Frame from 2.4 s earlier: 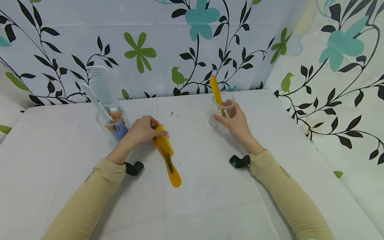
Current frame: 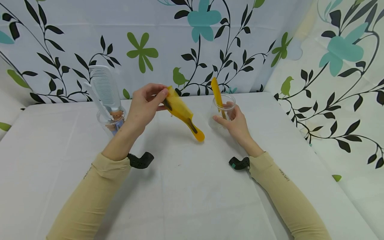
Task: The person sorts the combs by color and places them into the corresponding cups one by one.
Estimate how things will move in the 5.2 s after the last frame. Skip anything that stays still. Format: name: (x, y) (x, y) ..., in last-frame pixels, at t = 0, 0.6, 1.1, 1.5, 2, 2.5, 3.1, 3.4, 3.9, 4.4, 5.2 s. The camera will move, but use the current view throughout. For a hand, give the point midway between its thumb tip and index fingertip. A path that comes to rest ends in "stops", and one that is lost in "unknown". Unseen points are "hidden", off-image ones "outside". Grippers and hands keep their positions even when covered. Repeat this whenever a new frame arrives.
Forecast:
yellow comb with dark stripe: (182, 113) (182, 96) (192, 86) (198, 81) (209, 90) (215, 96) stops
left hand: (165, 90) (159, 76) (165, 66) (173, 62) (189, 73) (200, 79) (208, 80) (208, 80) (214, 82) (215, 82) (212, 89)

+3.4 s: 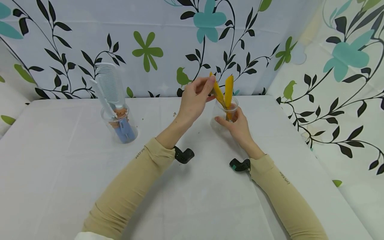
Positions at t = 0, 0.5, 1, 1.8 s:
left hand: (212, 81) (218, 82) (219, 83) (216, 90)

